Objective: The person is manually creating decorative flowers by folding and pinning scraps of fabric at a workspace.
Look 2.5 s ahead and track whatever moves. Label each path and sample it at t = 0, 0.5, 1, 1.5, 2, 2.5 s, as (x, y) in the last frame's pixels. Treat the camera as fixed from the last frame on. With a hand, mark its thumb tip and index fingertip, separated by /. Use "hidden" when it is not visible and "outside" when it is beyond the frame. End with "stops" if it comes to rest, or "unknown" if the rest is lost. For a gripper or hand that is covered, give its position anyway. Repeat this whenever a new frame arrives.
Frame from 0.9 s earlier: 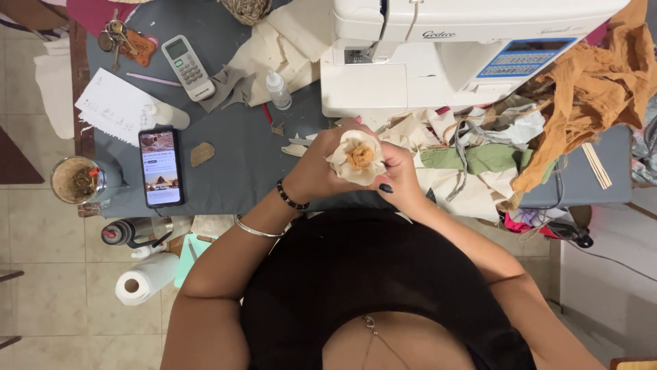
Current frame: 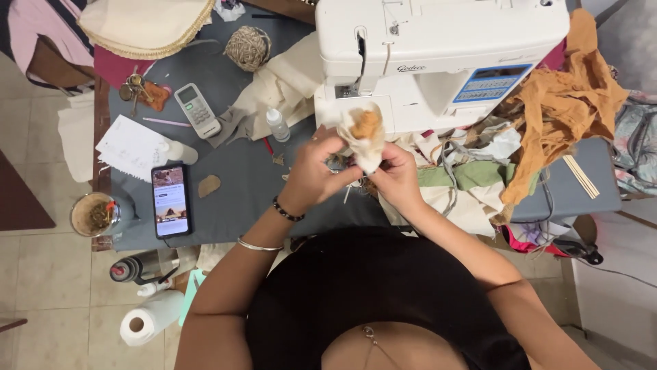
cream and orange fabric flower on a stick: (362, 139) (354, 152) (363, 160) (350, 137) (355, 132) (358, 138)
left hand: (367, 171)/(354, 157) (361, 163)/(356, 153) (362, 171)/(361, 160) (351, 157)/(355, 147) (359, 153)/(349, 151) (358, 157)/(355, 149)

